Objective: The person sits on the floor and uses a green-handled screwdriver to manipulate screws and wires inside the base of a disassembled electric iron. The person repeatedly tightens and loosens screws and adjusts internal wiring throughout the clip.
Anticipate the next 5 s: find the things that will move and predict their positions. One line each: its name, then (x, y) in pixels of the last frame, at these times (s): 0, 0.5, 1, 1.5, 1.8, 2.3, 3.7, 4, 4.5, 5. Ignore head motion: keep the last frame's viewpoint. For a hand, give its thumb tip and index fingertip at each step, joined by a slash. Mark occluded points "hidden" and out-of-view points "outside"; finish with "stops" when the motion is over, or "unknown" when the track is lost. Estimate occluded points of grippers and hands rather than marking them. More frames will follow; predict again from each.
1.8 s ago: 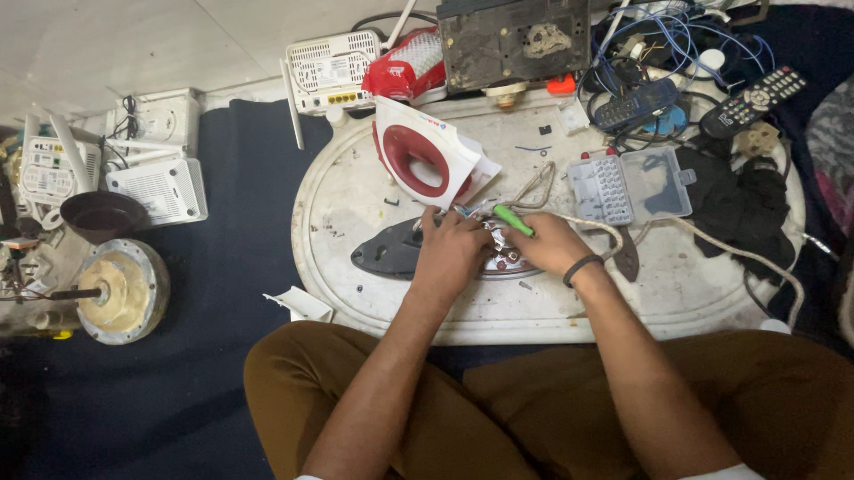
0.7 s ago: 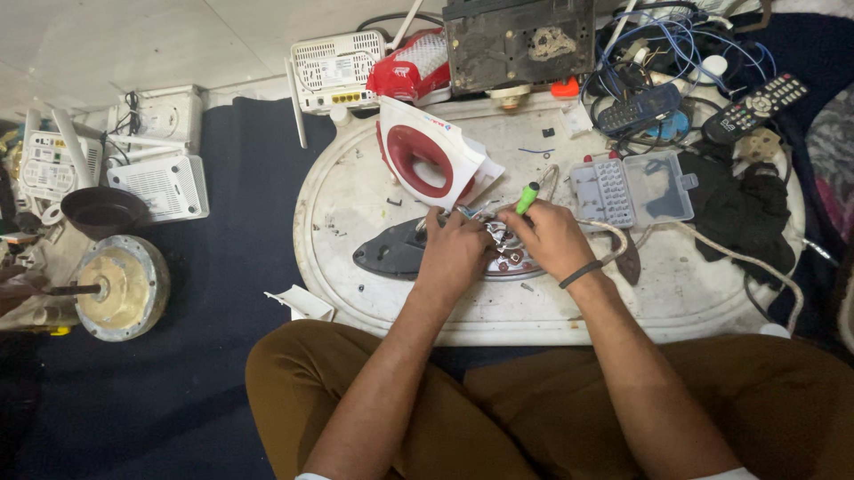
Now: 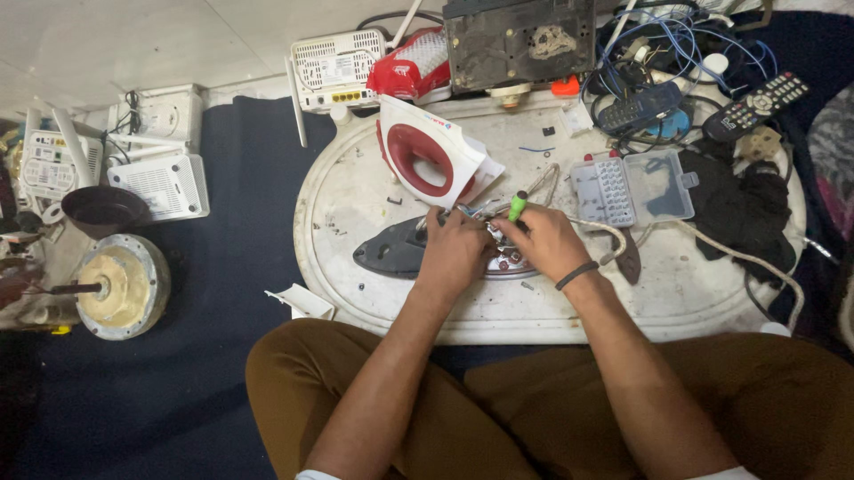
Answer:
green-handled screwdriver: (516, 208) (534, 204) (553, 217) (555, 212) (553, 212) (547, 213) (541, 220) (539, 221) (535, 240) (543, 235)
right hand: (496, 223)/(513, 223) (505, 220)/(518, 216) (511, 237)/(514, 231) (515, 232)/(518, 229) (514, 233)/(516, 230) (510, 236)/(514, 230) (505, 237)/(513, 232) (505, 238)/(511, 233) (503, 249)/(510, 239) (508, 245)/(514, 236)

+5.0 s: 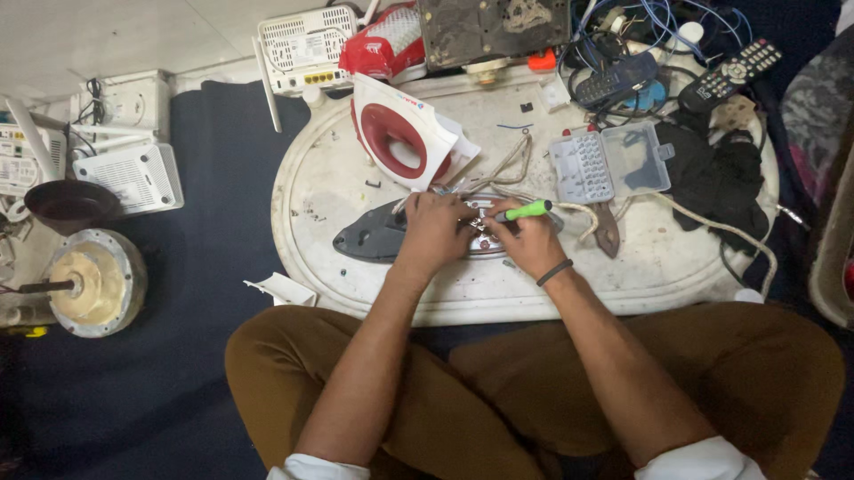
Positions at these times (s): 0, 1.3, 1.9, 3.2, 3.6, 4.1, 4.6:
left hand: (472, 231)/(474, 218) (461, 224)/(469, 207) (455, 214)/(466, 201) (465, 227)/(463, 218) stops

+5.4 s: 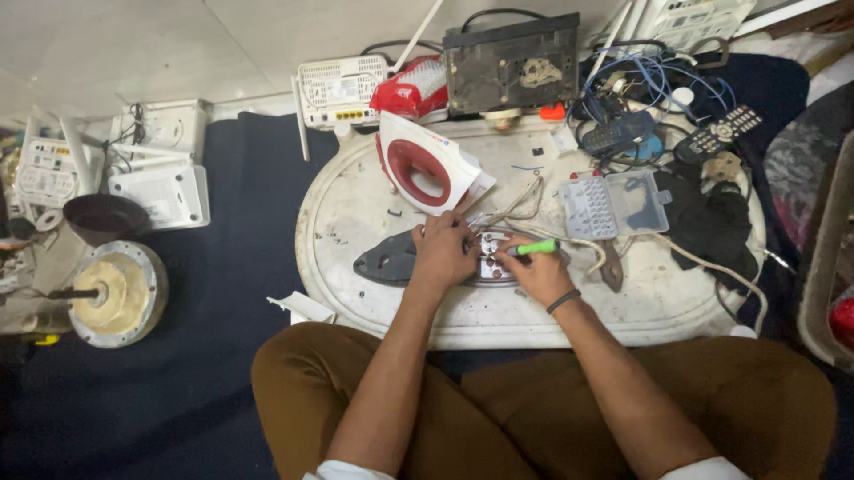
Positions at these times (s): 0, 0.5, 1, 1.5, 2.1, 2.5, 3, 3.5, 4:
green-handled screwdriver: (532, 248) (540, 243) (534, 252) (564, 245) (481, 276) (474, 252) (554, 218) (562, 232) (549, 245)
left hand: (476, 249)/(472, 244) (476, 252)/(473, 246) (476, 251)/(471, 245) (484, 276)/(479, 222) (462, 270)/(456, 208) (460, 269)/(459, 206) (468, 280)/(446, 201) (449, 289)/(420, 223) (445, 282)/(424, 215)
right hand: (500, 257)/(505, 250) (504, 253)/(508, 248) (500, 256)/(505, 250) (524, 241)/(527, 234) (497, 259)/(490, 243) (494, 254)/(495, 245) (529, 223)/(532, 216) (525, 229)/(525, 219) (517, 233)/(513, 222)

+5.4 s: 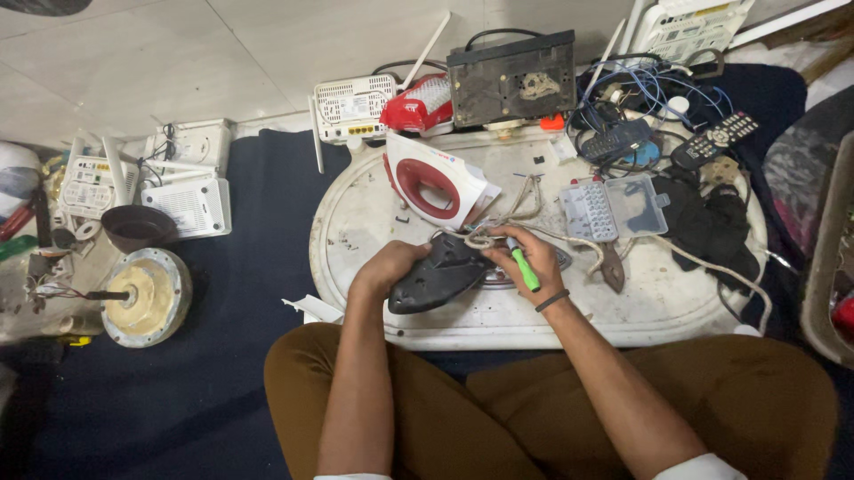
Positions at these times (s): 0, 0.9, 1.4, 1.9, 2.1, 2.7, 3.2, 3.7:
green-handled screwdriver: (524, 268) (558, 243) (564, 251) (580, 236) (581, 235) (577, 236) (572, 242) (574, 243)
dark grey iron base: (460, 269) (482, 264) (501, 277) (516, 269) (523, 267) (523, 245) (523, 248) (523, 253)
beige braided power cord: (599, 252) (599, 252) (599, 252) (599, 252) (599, 252) (599, 252) (619, 216) (616, 219)
left hand: (427, 247)/(430, 263) (447, 273)/(467, 272) (478, 285)/(499, 296) (468, 296)/(447, 254) (470, 279)/(468, 214) (501, 295)/(465, 210) (466, 223)/(458, 222) (430, 220)/(450, 218)
right hand: (487, 253)/(491, 232) (519, 243)/(515, 266) (528, 281)/(529, 289) (547, 262)/(547, 267) (551, 256)/(547, 258) (549, 229)/(550, 215) (553, 232)/(550, 222) (552, 233)/(551, 226)

